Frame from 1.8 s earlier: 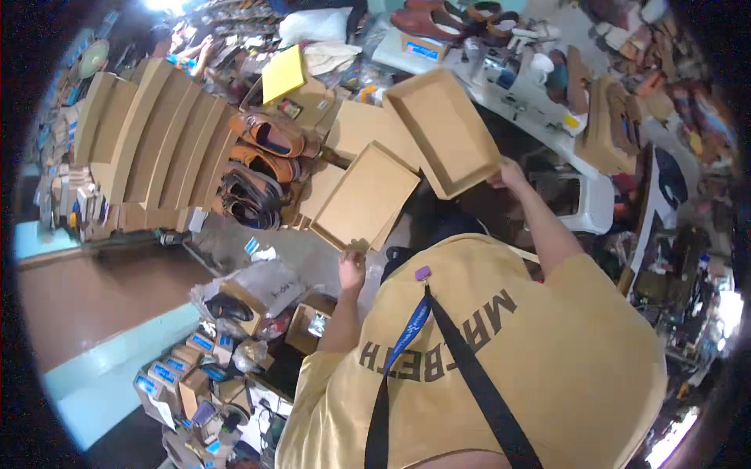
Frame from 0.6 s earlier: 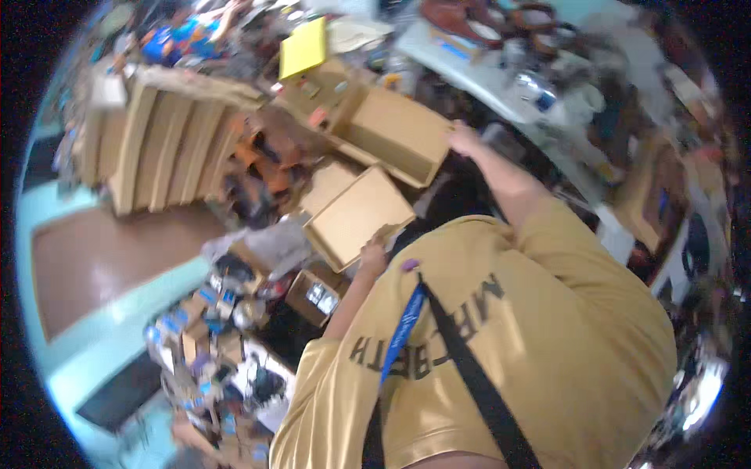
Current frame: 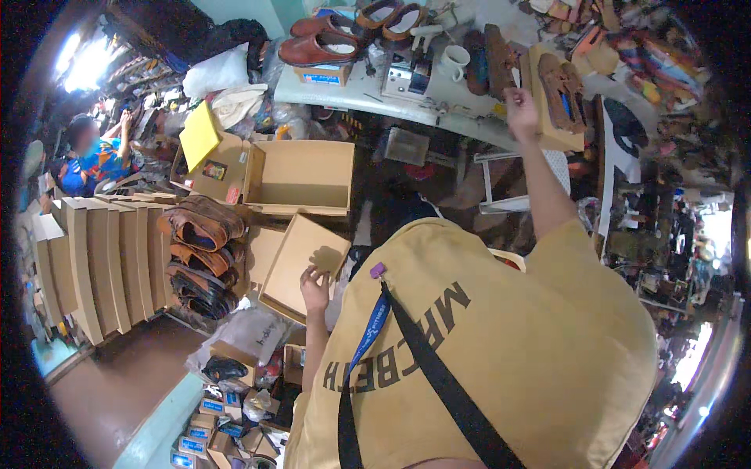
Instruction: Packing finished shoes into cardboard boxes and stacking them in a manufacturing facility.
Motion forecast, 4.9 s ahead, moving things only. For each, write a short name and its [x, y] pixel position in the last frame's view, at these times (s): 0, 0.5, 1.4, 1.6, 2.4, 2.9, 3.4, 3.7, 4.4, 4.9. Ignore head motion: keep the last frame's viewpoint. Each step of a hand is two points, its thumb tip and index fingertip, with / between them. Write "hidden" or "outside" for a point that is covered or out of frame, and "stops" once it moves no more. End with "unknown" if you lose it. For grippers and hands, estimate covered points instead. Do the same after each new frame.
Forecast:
brown suede boat shoe: [498, 59] [496, 63] [302, 177] [302, 186] [322, 180] [320, 185] [309, 199] [300, 200] stops
brown suede boat shoe: [518, 67] hidden hidden hidden hidden hidden hidden hidden [503, 66] [513, 52]
left hand: [327, 275]/[325, 273] [317, 246]/[317, 243] [334, 175]/[320, 170] [326, 190]/[321, 185] [345, 197]/[316, 190] [344, 204]/[313, 208] [332, 210]/[304, 215] [338, 215]/[319, 212] [360, 234]/[359, 228] [341, 217]/[342, 209]
right hand: [503, 89]/[507, 91] [500, 73]/[507, 76] [354, 196]/[347, 176] [343, 207]/[330, 186] [340, 172]/[332, 169] [327, 184]/[321, 184] [321, 195]/[325, 195] [316, 204]/[319, 204] [498, 95]/[519, 88] [505, 95]/[517, 86]

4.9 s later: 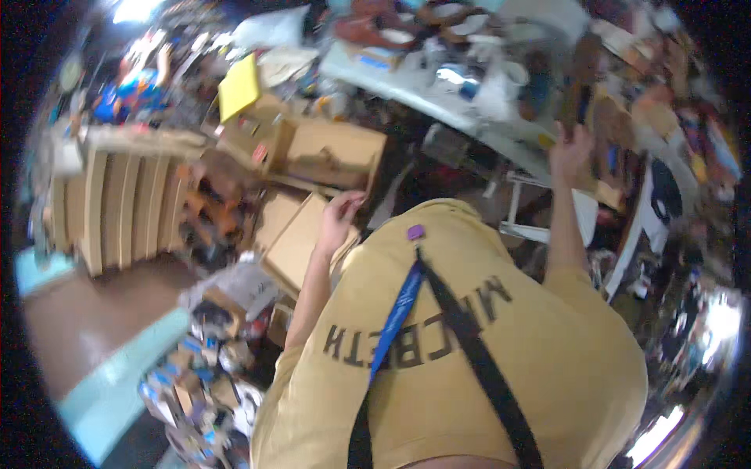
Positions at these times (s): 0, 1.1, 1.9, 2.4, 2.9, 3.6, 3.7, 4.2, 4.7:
cardboard shoe box base: [325, 157] [325, 157] [325, 157] [325, 157] [325, 157] [319, 175] [322, 180] [339, 153] [339, 161]
cardboard shoe box lid: [303, 244] [303, 244] [303, 244] [320, 241] [302, 268] [342, 122] [333, 133] [335, 150] [335, 157]
brown suede boat shoe: [578, 88] [303, 181] [339, 140] [328, 142] [328, 144] hidden hidden hidden hidden
left hand: [359, 202]/[363, 194] [319, 167]/[288, 177] [356, 221]/[342, 212] [341, 262]/[345, 266] [330, 284]/[326, 291] [310, 182]/[300, 183] [309, 187]/[316, 186] [339, 174]/[333, 181] [365, 186]/[354, 194]
right hand: [558, 128]/[573, 122] [327, 154]/[316, 135] [345, 144]/[336, 128] [355, 150]/[339, 133] [362, 126]/[357, 121] [340, 81]/[336, 89] [330, 93]/[326, 98] [343, 123]/[350, 117] [376, 130]/[382, 128]

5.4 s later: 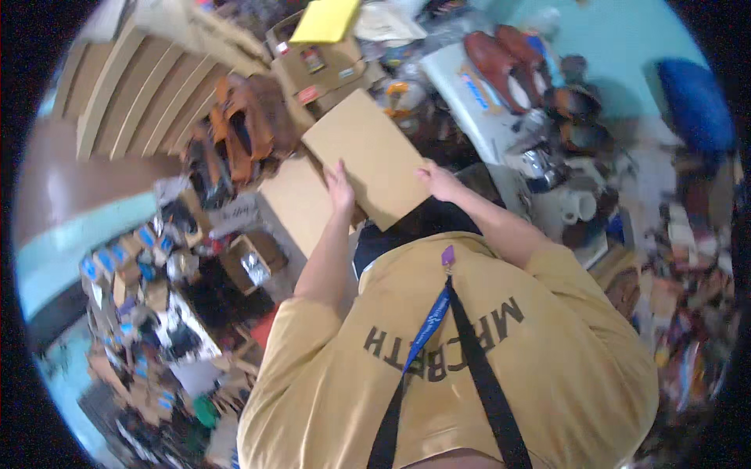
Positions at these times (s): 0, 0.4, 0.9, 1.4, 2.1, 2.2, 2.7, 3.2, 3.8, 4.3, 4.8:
tan boat shoe with laces: hidden [609, 296] [609, 296] [609, 296] [623, 290] [609, 269] [379, 212] [338, 242] [324, 280] [321, 275] [323, 266]
tan boat shoe with laces: hidden [616, 317] [616, 317] [616, 317] [640, 300] [632, 280] [339, 242] [306, 272] [291, 299] [291, 294] [289, 283]
left hand: [340, 161]/[330, 163] [372, 201]/[366, 197] [373, 193]/[366, 161] [376, 199]/[369, 173] [392, 203]/[382, 180] [407, 214]/[397, 187] [349, 261]/[362, 240] [325, 287]/[329, 259] [308, 314]/[311, 294] [304, 308]/[309, 292] [301, 298]/[306, 283]
right hand: [418, 171]/[424, 159] [421, 196]/[435, 190] [465, 279]/[470, 277] [553, 271]/[554, 268] [616, 310]/[624, 310] [604, 294]/[614, 291] [387, 281]/[384, 254] [368, 298]/[346, 276] [432, 150]/[432, 144] [415, 173]/[424, 170] [416, 196]/[420, 187]

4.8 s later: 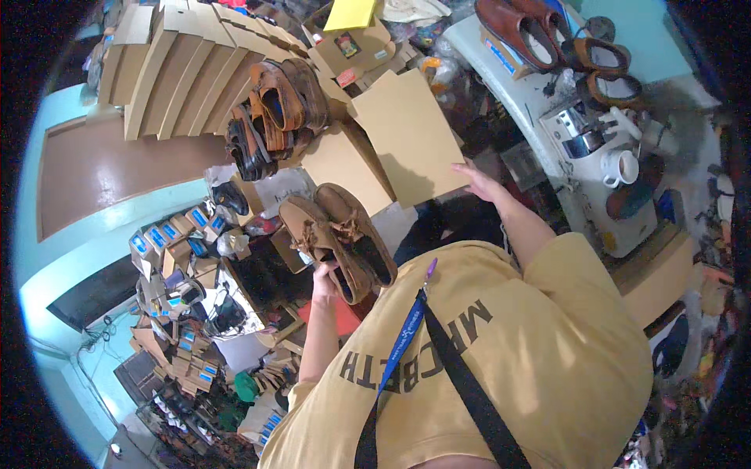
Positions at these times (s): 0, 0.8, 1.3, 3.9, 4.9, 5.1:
cardboard shoe box base: [410, 141] [474, 144] [639, 354] [592, 334] stops
cardboard shoe box lid: [411, 137] [478, 144] [637, 374] [594, 337] stops
tan boat shoe with laces: [357, 232] [358, 167] [430, 148] [397, 200] [369, 185] [359, 184]
tan boat shoe with laces: [322, 246] [318, 168] [389, 132] [368, 194] [347, 180] [338, 180]
cardboard shoe box base: [651, 277] [651, 277] [651, 277] [628, 188] [429, 134] [428, 134]
cardboard shoe box lid: [657, 283] [657, 283] [657, 283] [638, 185] [417, 131] [415, 129]
left hand: [332, 262]/[339, 248] [319, 188]/[330, 175] [378, 159]/[384, 147] [379, 200]/[390, 191] [342, 188]/[336, 180] [339, 189]/[330, 180]
right hand: [453, 166]/[460, 160] [521, 221]/[530, 188] [600, 401]/[613, 376] [641, 282]/[652, 267] [473, 138]/[477, 139] [468, 139]/[474, 140]

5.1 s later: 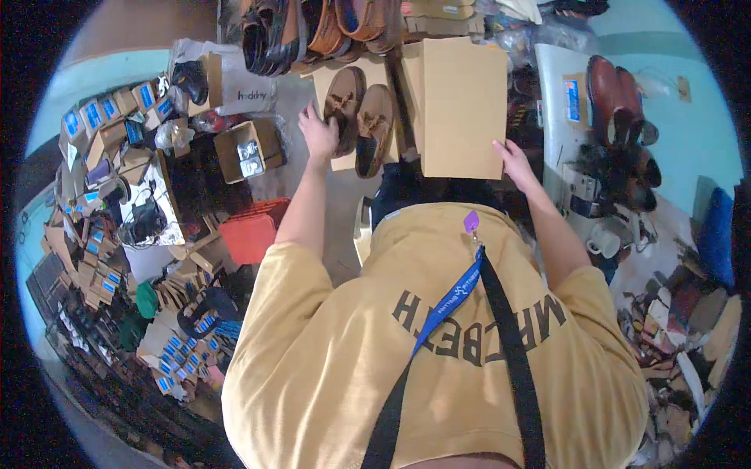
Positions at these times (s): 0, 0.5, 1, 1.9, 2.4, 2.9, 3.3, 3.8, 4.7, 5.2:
tan boat shoe with laces: [373, 129] [373, 129] [373, 129] [373, 129] [373, 129] [373, 129] [372, 126] [367, 136] [426, 111] [432, 109]
tan boat shoe with laces: [343, 110] [344, 108] [344, 108] [344, 108] [344, 108] [344, 108] [344, 108] [344, 108] [341, 107] [335, 126]
cardboard shoe box lid: [465, 108] [465, 104] [467, 107] [520, 116] [624, 363] [579, 322] [578, 319] [611, 303] stops
left hand: [334, 118]/[327, 104] [424, 142]/[406, 119] [428, 133]/[410, 122] [423, 118]/[401, 87] [450, 190]/[456, 181] [449, 207]/[452, 192] [369, 146]/[360, 147] [353, 175]/[350, 169] [346, 152]/[332, 138] [322, 148]/[316, 139]
right hand: [496, 140]/[495, 140] [490, 139]/[488, 134] [491, 138]/[487, 132] [501, 140]/[506, 124] [592, 380]/[598, 381] [582, 297]/[592, 297] [584, 291]/[590, 290] [513, 224]/[517, 219] [420, 127]/[436, 119] [439, 142]/[456, 119]

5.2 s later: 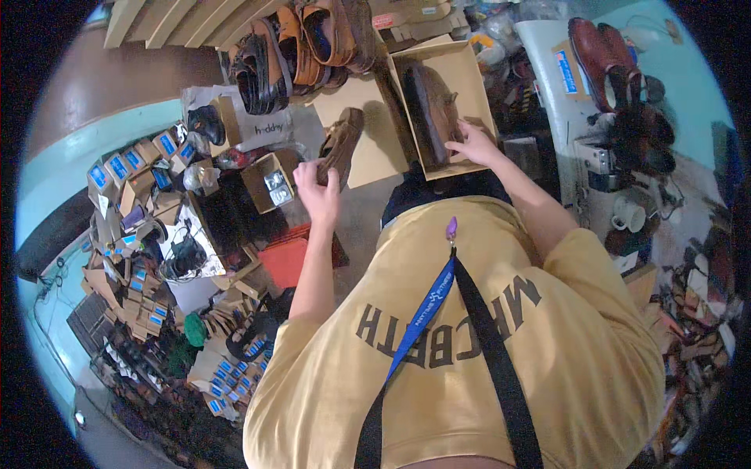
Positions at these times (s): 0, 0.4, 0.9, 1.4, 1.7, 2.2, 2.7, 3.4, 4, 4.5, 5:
tan boat shoe with laces: [432, 113] [423, 82] [422, 103] [424, 100] [420, 97] [420, 101] [425, 110] [419, 99] hidden hidden hidden
tan boat shoe with laces: [339, 148] [434, 123] [471, 117] [463, 106] [460, 99] [454, 101] [458, 102] [458, 102] hidden hidden hidden
cardboard shoe box lid: [641, 285] [641, 285] [641, 285] [641, 285] [641, 285] [641, 285] [641, 285] [623, 323] [455, 140] [441, 102] [456, 110]
left hand: [332, 169]/[326, 162] [420, 103]/[419, 99] [438, 146]/[439, 127] [443, 140]/[443, 124] [440, 140]/[437, 123] [435, 142]/[434, 124] [418, 137]/[427, 122] [439, 151]/[445, 137] [439, 123]/[440, 110] [419, 111]/[402, 121] [418, 155]/[408, 160]
right hand: [446, 144]/[460, 117] [442, 148]/[457, 99] [478, 130]/[482, 107] [455, 122]/[486, 96] [445, 127]/[481, 96] [462, 118]/[464, 113] [567, 266]/[568, 265] [622, 323]/[626, 327] [542, 184]/[524, 169] [486, 117]/[495, 123] [484, 137]/[489, 140]

